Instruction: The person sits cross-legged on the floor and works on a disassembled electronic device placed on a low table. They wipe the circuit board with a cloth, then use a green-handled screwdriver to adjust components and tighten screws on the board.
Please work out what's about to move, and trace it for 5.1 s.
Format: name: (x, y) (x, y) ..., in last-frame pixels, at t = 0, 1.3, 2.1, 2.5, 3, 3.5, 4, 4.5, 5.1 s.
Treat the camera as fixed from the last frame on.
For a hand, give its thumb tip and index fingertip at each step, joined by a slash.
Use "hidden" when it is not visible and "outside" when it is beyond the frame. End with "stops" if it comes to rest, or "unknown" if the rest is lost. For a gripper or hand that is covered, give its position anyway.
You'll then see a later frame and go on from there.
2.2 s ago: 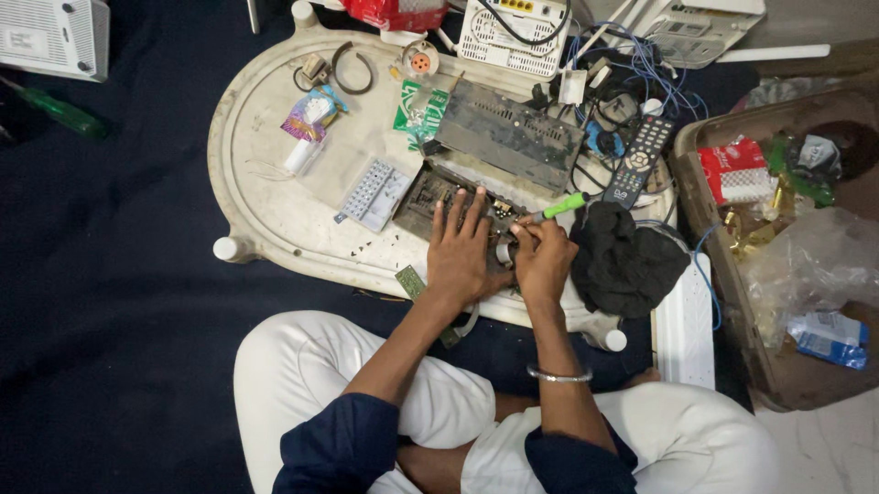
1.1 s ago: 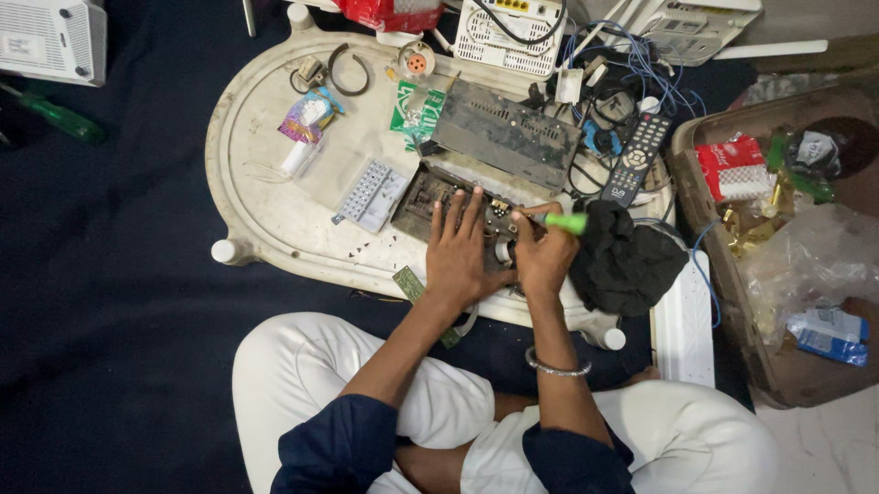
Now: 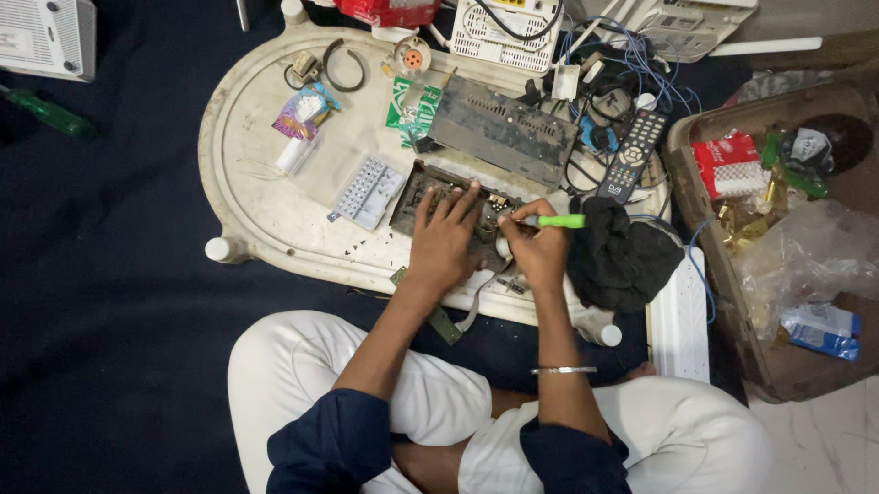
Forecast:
light-green-handled screwdriver: (548, 221) (520, 182) (516, 178) (513, 172) (518, 170) (525, 180) (512, 182) (517, 172) (513, 196)
right hand: (502, 218)/(518, 219) (498, 209)/(502, 207) (497, 208)/(501, 204) (494, 207)/(499, 201) (496, 203)/(500, 195) (494, 203)/(501, 200) (494, 208)/(496, 201) (493, 206)/(501, 203) (497, 218)/(498, 211)

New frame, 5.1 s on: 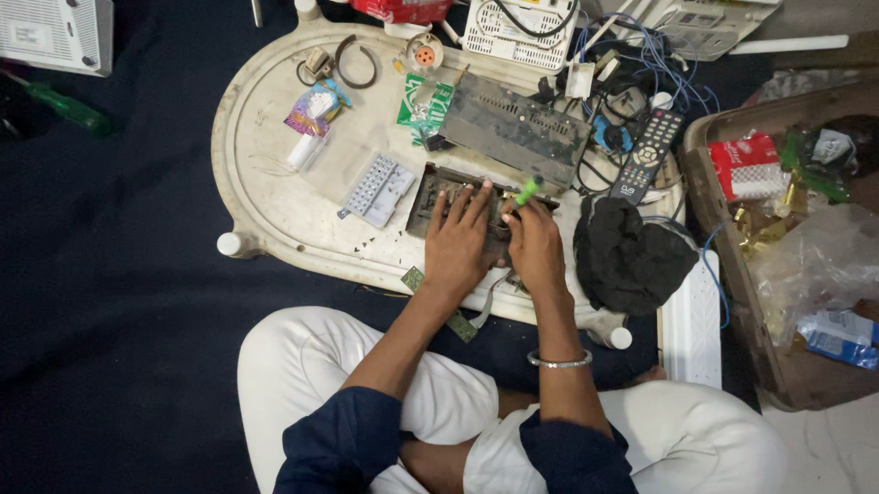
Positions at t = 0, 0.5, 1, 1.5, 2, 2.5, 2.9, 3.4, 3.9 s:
light-green-handled screwdriver: (525, 195) (560, 209) (585, 254) (574, 233) (586, 229) (566, 251) (544, 253) (549, 254) (554, 255)
left hand: (498, 264)/(489, 198) (500, 265)/(489, 196) (503, 264)/(510, 213) (504, 261)/(511, 213) (527, 279)/(522, 218) (527, 269)/(517, 212) stops
right hand: (508, 217)/(509, 210) (532, 213)/(534, 206) (560, 237)/(566, 217) (553, 224)/(564, 215) (566, 227)/(579, 216) (558, 255)/(563, 236) (542, 254)/(545, 236) (529, 267)/(537, 237) (554, 261)/(550, 237)

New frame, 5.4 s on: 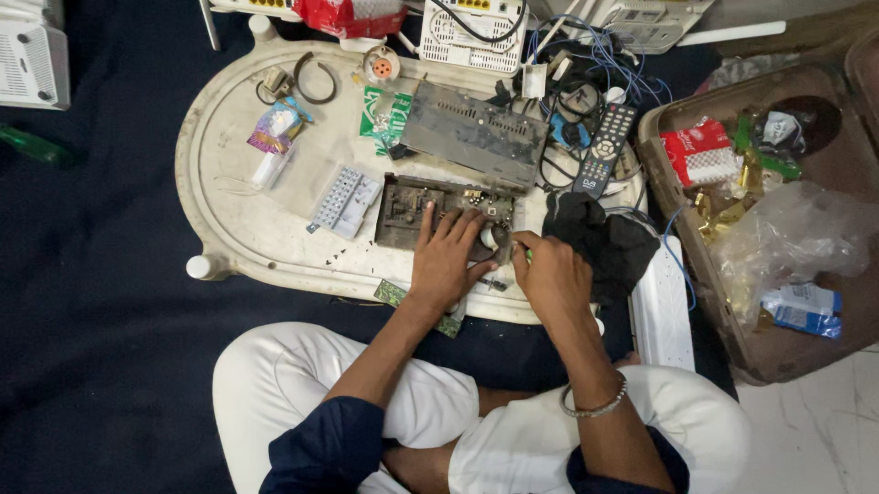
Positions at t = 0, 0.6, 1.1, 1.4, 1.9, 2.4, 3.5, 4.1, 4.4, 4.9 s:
right hand: (516, 249)/(516, 236) (512, 259)/(509, 245) (507, 260)/(509, 240) (493, 267)/(506, 248) (504, 262)/(509, 239) (499, 258)/(502, 238) (503, 264)/(507, 244) (501, 251)/(506, 233) (502, 247)/(506, 225) (502, 254)/(510, 231)

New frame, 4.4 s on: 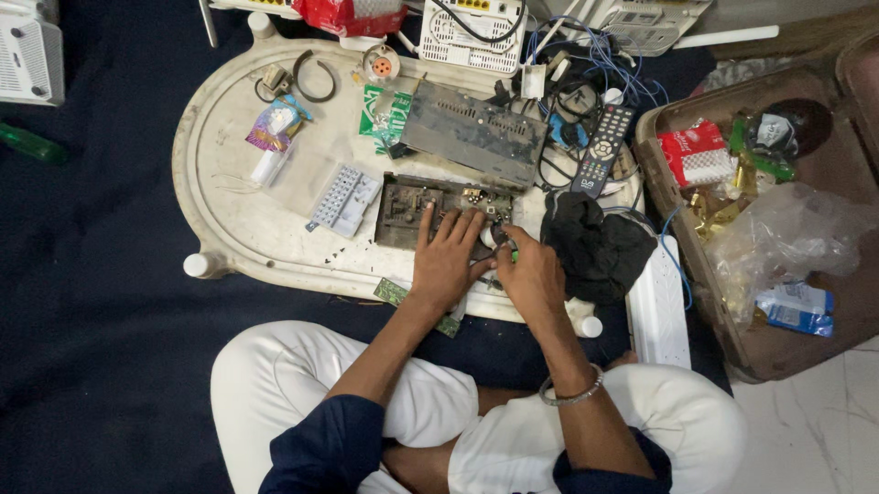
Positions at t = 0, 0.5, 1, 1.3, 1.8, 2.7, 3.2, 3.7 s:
light-green-handled screwdriver: (512, 252) (526, 241) (541, 228) (555, 215) (555, 205) (555, 209) (561, 220) (551, 218)
right hand: (502, 245)/(505, 224) (502, 252)/(509, 230) (527, 225)/(540, 210) (538, 214)/(557, 204) (548, 206)/(557, 205) (534, 206)/(542, 202) (528, 211)/(545, 209) (526, 212)/(536, 210)

